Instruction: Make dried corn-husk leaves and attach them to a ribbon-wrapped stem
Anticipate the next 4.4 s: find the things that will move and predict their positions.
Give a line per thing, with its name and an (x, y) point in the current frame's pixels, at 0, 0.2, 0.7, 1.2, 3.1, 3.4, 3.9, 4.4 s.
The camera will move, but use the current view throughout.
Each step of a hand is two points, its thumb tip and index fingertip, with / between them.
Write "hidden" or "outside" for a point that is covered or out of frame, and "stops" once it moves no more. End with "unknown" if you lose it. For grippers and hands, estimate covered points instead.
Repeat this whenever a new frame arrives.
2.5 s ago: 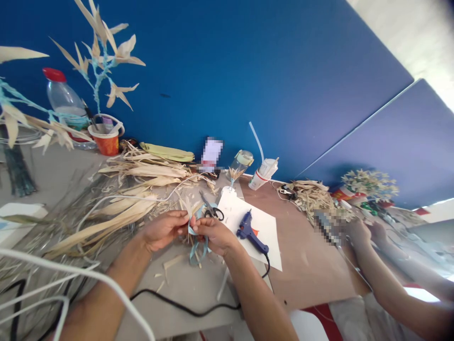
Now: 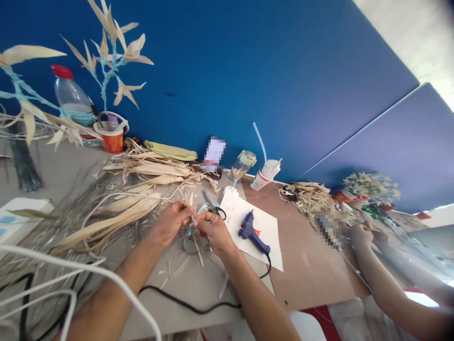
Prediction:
light blue ribbon: (192, 234) (191, 233) (191, 238) (192, 237) (200, 231) (203, 227) stops
right hand: (192, 222)/(195, 222) (190, 223)/(194, 225) (194, 224)/(199, 226) (192, 226)/(199, 229) (199, 217)/(203, 223) (212, 216)/(210, 209) (253, 240)/(258, 228) (251, 235)/(253, 233)

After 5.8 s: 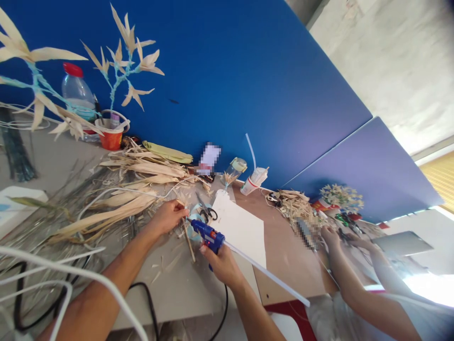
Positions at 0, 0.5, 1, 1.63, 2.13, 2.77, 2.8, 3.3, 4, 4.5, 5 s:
light blue ribbon: (196, 218) (196, 218) (196, 218) (195, 216) (196, 227) (196, 228) (196, 228) (195, 231) (193, 235) stops
blue hot glue gun: (209, 235) (209, 234) (207, 235) (206, 235) (234, 228) (239, 224) stops
right hand: (202, 246)/(203, 247) (203, 246)/(204, 246) (204, 247)/(205, 248) (203, 245)/(204, 246) (229, 235)/(231, 232) (236, 215)/(229, 212) (228, 214)/(220, 213) (191, 219)/(195, 224) (189, 223)/(187, 221) (190, 223)/(188, 222) (189, 223)/(190, 224)

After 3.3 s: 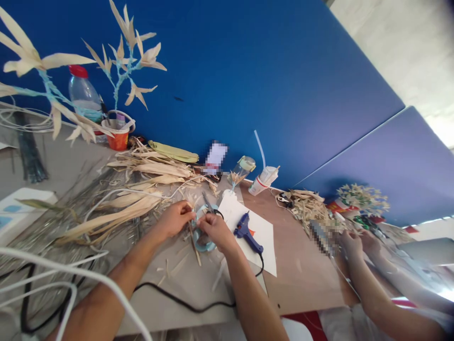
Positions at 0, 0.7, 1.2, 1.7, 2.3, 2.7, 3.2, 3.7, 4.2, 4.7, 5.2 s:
small corn-husk leaf sprig: (189, 203) (190, 205) (196, 205) (193, 206) (198, 204) (191, 200) (178, 188) (174, 187) (178, 187) (181, 188) (182, 191)
light blue ribbon: (201, 234) (198, 238) (196, 237) (197, 238) (196, 229) (199, 224) (197, 216) (191, 202) (193, 200) (193, 203) (196, 208)
black-handled scissors: (211, 209) (211, 209) (211, 209) (211, 209) (211, 209) (211, 209) (211, 209) (209, 210) (219, 216) (220, 245) (216, 247)
left hand: (196, 213)/(191, 215) (194, 214)/(191, 214) (199, 214)/(196, 214) (198, 214)/(192, 214) (203, 216)/(200, 218) (198, 209)/(195, 214) (185, 197)/(183, 196) (181, 194)/(177, 194) (185, 197)/(181, 194) (188, 199)/(188, 197) (189, 200)/(190, 203)
right hand: (196, 221)/(200, 226) (194, 225)/(192, 223) (195, 226)/(193, 224) (194, 226)/(195, 226) (195, 220)/(198, 224) (207, 212)/(202, 215) (224, 206)/(220, 201) (209, 220)/(211, 211) (220, 219)/(217, 208) (232, 255)/(212, 240) (223, 258)/(207, 247)

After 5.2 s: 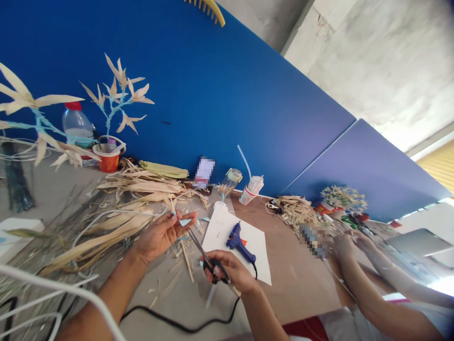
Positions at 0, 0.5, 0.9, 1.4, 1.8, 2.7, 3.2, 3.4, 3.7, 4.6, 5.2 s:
small corn-husk leaf sprig: (172, 207) (176, 209) (175, 211) (182, 214) (185, 216) (185, 215) (188, 218) (189, 218) (189, 219) (190, 221) (192, 222)
light blue ribbon: (186, 223) (189, 226) (189, 226) (192, 229) (193, 230) (195, 223) (196, 223) (197, 222) stops
black-handled scissors: (207, 260) (203, 258) (200, 257) (203, 256) (204, 257) (202, 260) (202, 261) (201, 262) (200, 263) (198, 265) (198, 267)
left hand: (179, 216)/(180, 219) (183, 220)/(184, 222) (183, 218)/(185, 219) (190, 222)/(191, 222) (191, 224)/(195, 224) (193, 226)/(193, 228) (196, 228)/(195, 236) (198, 229)/(195, 239) (198, 230)/(195, 239) (199, 233)/(197, 243) (199, 235)/(196, 245)
right hand: (213, 270)/(199, 261) (207, 268)/(194, 259) (203, 271)/(193, 261) (201, 270)/(196, 258) (202, 268)/(198, 258) (205, 271)/(193, 260) (201, 272)/(192, 260) (199, 273)/(189, 263) (196, 273)/(189, 269) stops

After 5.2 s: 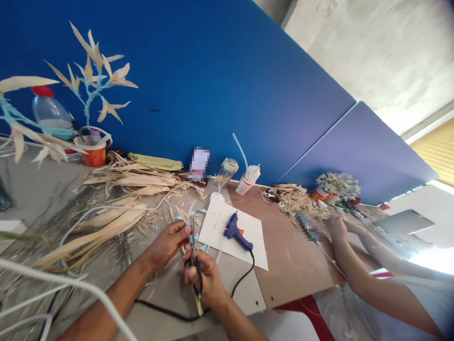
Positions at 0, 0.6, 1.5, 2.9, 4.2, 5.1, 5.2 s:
small corn-husk leaf sprig: (187, 215) (178, 209) (165, 201) (169, 204) (171, 208) stops
light blue ribbon: (196, 215) (179, 220) stops
blue hot glue gun: (233, 230) (233, 230) (233, 230) (231, 220) (206, 239) (200, 236) (199, 236)
black-handled scissors: (194, 260) (201, 254) (177, 251) stops
right hand: (190, 268)/(184, 263) (197, 254)/(198, 241) (178, 254)/(183, 237) (224, 236)/(221, 229) (200, 253)/(198, 246) (195, 250)/(193, 243) (195, 250)/(193, 243)

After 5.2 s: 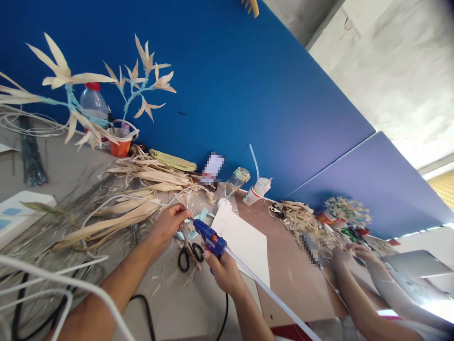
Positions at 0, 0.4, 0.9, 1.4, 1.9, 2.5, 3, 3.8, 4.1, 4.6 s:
small corn-husk leaf sprig: (187, 207) (187, 207) (188, 207) (184, 202) (189, 203) (194, 206) (193, 208) (197, 209) (193, 206) (197, 210)
blue hot glue gun: (210, 238) (211, 239) (211, 239) (233, 242) (239, 245) stops
left hand: (194, 211)/(189, 216) (196, 211)/(190, 216) (195, 212)/(190, 217) (193, 210)/(187, 215) (197, 214)/(190, 220) (200, 218)/(192, 224) (200, 217)/(190, 221) (202, 219)/(190, 222) (200, 217)/(189, 220) (203, 223)/(192, 225)
right hand: (205, 251)/(202, 243) (206, 252)/(204, 245) (207, 252)/(204, 246) (231, 253)/(233, 252) (243, 230)/(237, 232) (192, 224)/(194, 232) (194, 230)/(193, 231) (187, 232)/(193, 238) (199, 227)/(195, 233) (193, 231)/(196, 236)

